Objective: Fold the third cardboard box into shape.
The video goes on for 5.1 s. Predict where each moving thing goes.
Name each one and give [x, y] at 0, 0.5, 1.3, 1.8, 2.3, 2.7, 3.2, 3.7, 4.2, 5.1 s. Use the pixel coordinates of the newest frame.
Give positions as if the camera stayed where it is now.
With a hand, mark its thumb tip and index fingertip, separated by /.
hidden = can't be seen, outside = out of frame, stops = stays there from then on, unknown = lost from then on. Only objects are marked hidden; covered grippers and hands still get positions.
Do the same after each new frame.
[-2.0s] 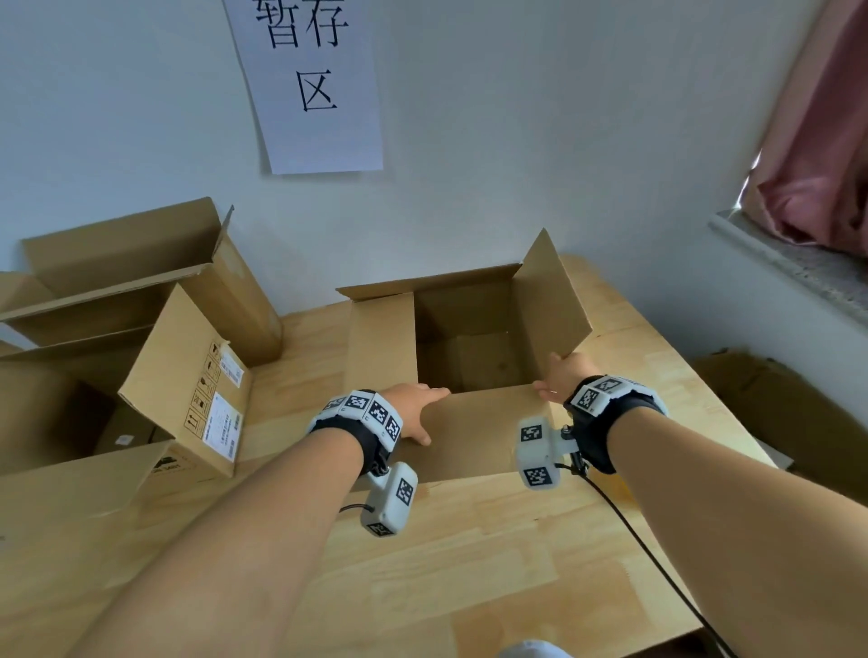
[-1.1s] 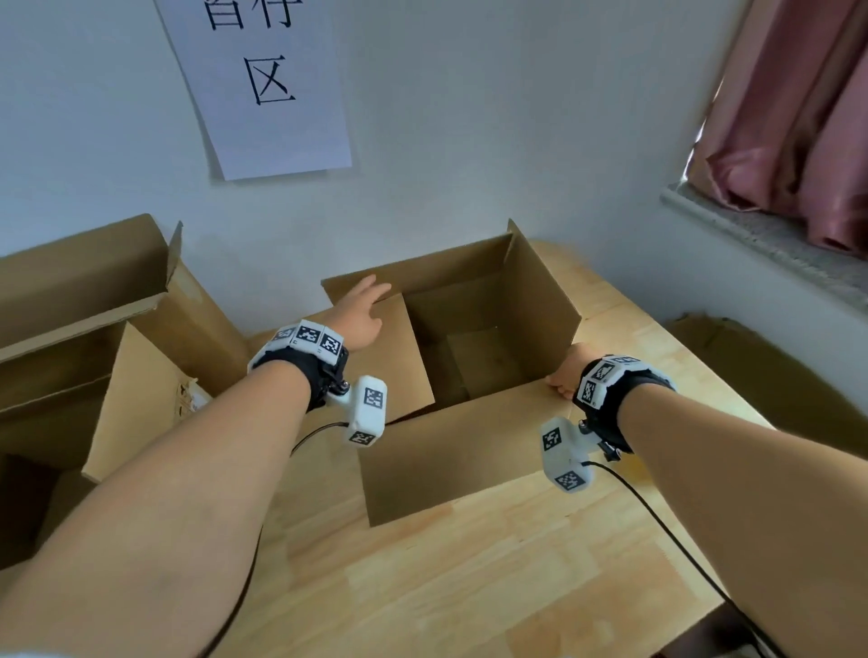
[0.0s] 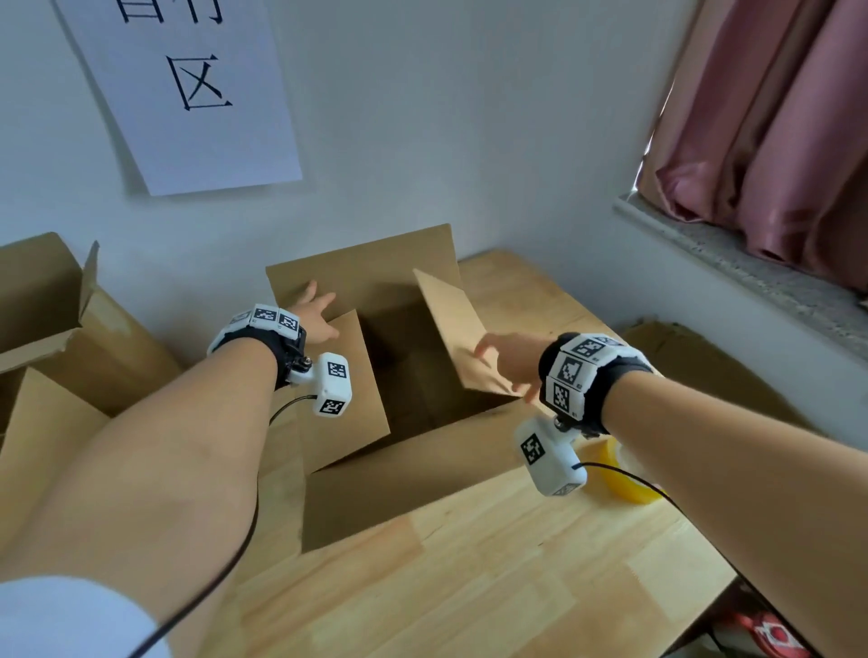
brown cardboard box: [404, 387] [405, 381] [408, 402] [413, 417] [413, 413] [408, 400] [406, 396] [405, 389] [410, 393] [404, 387]
left hand: [331, 336]/[330, 293] [333, 339]/[333, 292] [337, 424]/[345, 380] [284, 527]/[342, 439] [323, 490]/[336, 451] [321, 481]/[307, 442] [343, 442]/[318, 462] [321, 402]/[296, 403] [342, 334]/[347, 317] [354, 389]/[357, 367]
right hand: [509, 363]/[481, 352] [533, 408]/[492, 392] [530, 442]/[491, 400] [534, 447]/[490, 403] [530, 398]/[504, 398] [512, 379]/[526, 358] [456, 450]/[425, 386] [465, 415]/[441, 371] [468, 419]/[440, 374] [461, 363]/[469, 330]

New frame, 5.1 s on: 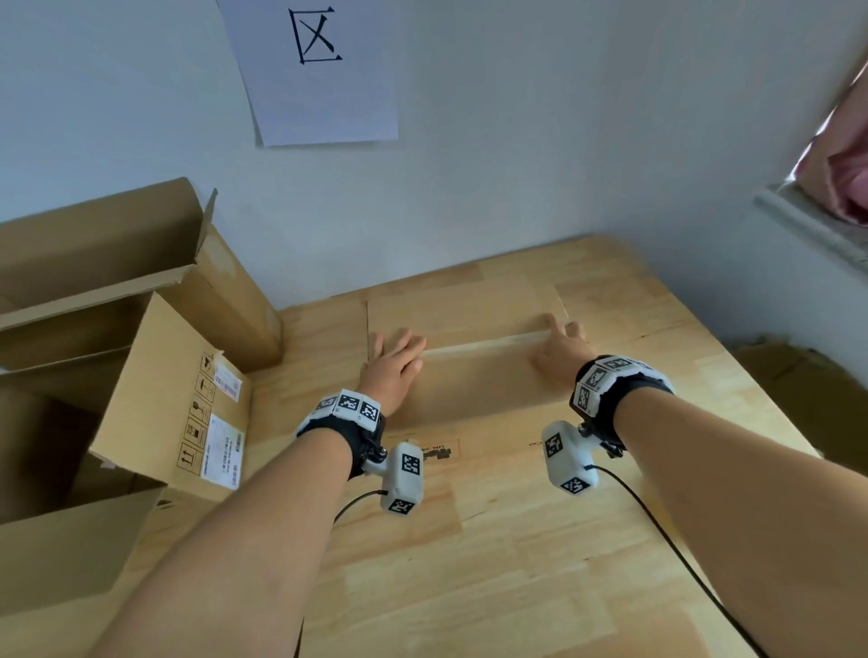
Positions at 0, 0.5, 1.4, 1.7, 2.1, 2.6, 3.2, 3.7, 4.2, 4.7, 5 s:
brown cardboard box: [468, 366] [483, 410] [480, 439] [483, 443] [486, 441] [482, 440] [478, 437] [482, 438] [492, 434] [500, 440] [509, 444]
left hand: [418, 359]/[425, 338] [422, 398]/[432, 372] [371, 419]/[362, 395] [373, 425]/[363, 399] [372, 421]/[368, 395] [371, 422]/[367, 397] [369, 420]/[367, 396] [423, 428]/[457, 403] [489, 444]/[513, 404] [569, 527]/[552, 418] [566, 523]/[550, 416]
right hand: [533, 353]/[547, 319] [559, 404]/[575, 373] [475, 462]/[473, 405] [476, 459]/[475, 397] [478, 456]/[480, 397] [546, 421]/[576, 383] [549, 419]/[568, 380] [552, 421]/[570, 380] [577, 433]/[577, 394] [609, 434]/[605, 406] [709, 496]/[698, 472]

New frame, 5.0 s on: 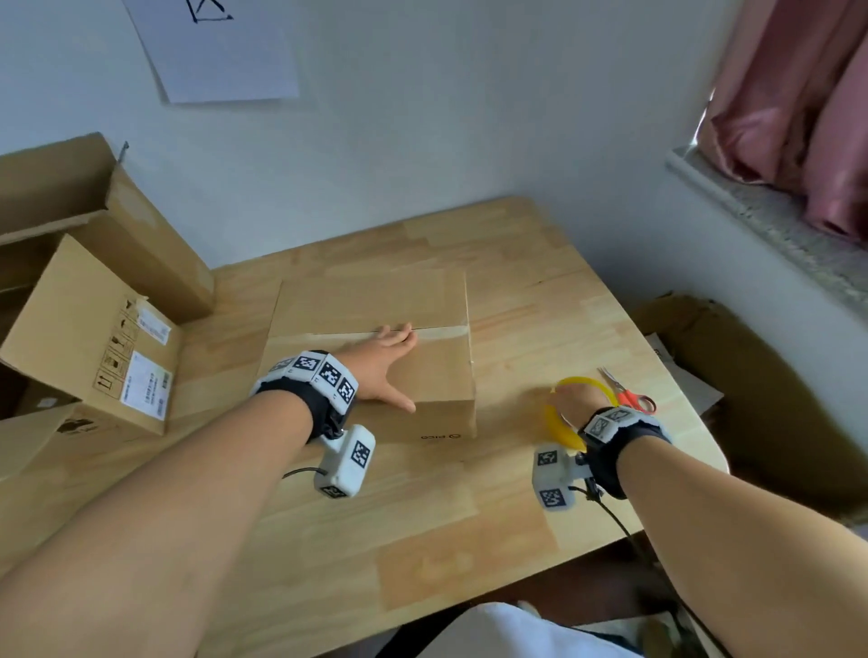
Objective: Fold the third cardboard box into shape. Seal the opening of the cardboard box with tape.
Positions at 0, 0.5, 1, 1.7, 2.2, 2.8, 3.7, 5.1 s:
yellow tape roll: [580, 411] [579, 407] [529, 321] [444, 310] [446, 310] [367, 312] [365, 318] [381, 318]
left hand: [414, 410]/[416, 330] [414, 408]/[415, 330] [414, 409]/[412, 329] [411, 404]/[411, 330] [302, 336]/[274, 305] [291, 337]/[270, 310] [299, 311]/[309, 312] [333, 342]/[344, 297]
right hand: [556, 398]/[556, 383] [555, 426]/[561, 416] [555, 272]/[559, 309] [435, 254]/[449, 294] [432, 256]/[442, 294] [330, 252]/[350, 288] [331, 259]/[349, 294] [332, 263]/[364, 299]

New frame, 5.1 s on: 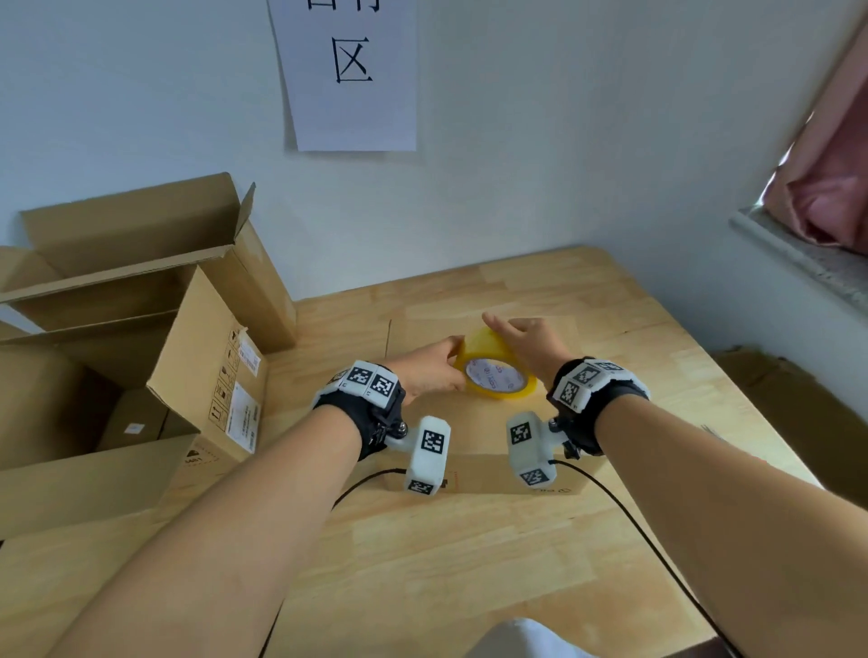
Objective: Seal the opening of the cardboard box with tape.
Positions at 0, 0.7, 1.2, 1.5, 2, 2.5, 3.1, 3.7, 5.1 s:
yellow tape roll: [496, 366] [529, 376] [534, 377] [536, 378] [536, 380] [537, 381] [541, 381] [538, 382] [517, 380]
left hand: [473, 391]/[472, 345] [499, 363]/[503, 325] [502, 363]/[508, 327] [502, 364]/[510, 330] [500, 361]/[510, 333] [502, 364]/[509, 336] [501, 363]/[513, 336] [504, 368]/[515, 333] [505, 334]/[507, 340]
right hand: [482, 313]/[512, 350] [520, 334]/[524, 349] [530, 337]/[535, 353] [537, 344]/[540, 358] [533, 337]/[530, 355] [540, 339]/[547, 356] [554, 356]/[574, 350] [538, 350]/[535, 364] [500, 356]/[515, 373]

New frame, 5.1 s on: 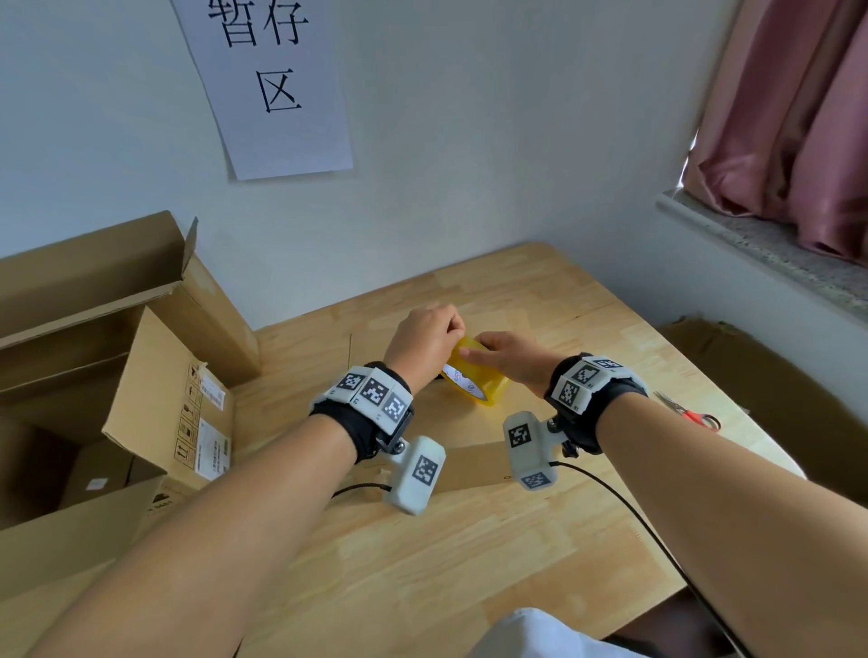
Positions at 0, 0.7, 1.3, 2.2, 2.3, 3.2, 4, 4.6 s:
yellow tape roll: [472, 372] [469, 370] [472, 371] [472, 371] [471, 369] [471, 371] [493, 374] [495, 376]
left hand: [454, 329]/[457, 336] [451, 325]/[452, 331] [454, 332]/[453, 337] [455, 330]/[454, 337] [454, 328]/[454, 332] [461, 333]/[458, 341] [445, 360]/[471, 322] [448, 362]/[478, 322]
right hand: [453, 351]/[471, 365] [455, 352]/[463, 366] [454, 352]/[463, 366] [459, 350]/[460, 357] [453, 347]/[459, 355] [452, 346]/[471, 367] [466, 344]/[479, 367] [484, 358]/[482, 369]

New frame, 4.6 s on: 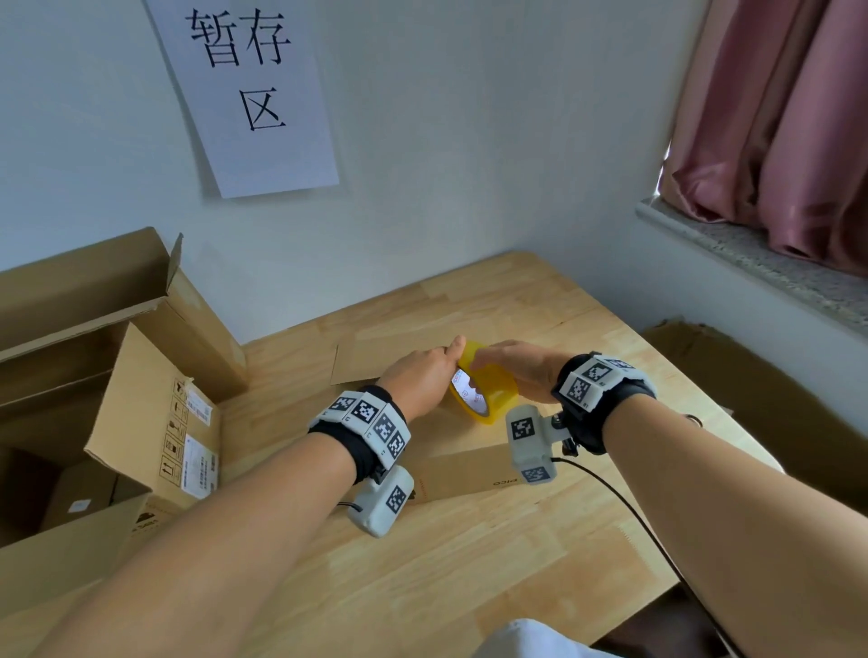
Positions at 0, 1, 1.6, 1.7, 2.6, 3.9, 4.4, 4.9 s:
left hand: [433, 370]/[462, 330] [435, 372]/[467, 333] [439, 372]/[469, 333] [441, 371]/[467, 333] [447, 351]/[446, 362] [458, 351]/[455, 357] [481, 356]/[477, 368] [466, 339]/[471, 347]
right hand: [468, 365]/[466, 376] [477, 378]/[466, 382] [481, 382]/[477, 384] [484, 389]/[478, 383] [467, 390]/[459, 382] [455, 391]/[463, 387] [457, 383]/[469, 389] [464, 398]/[477, 396]

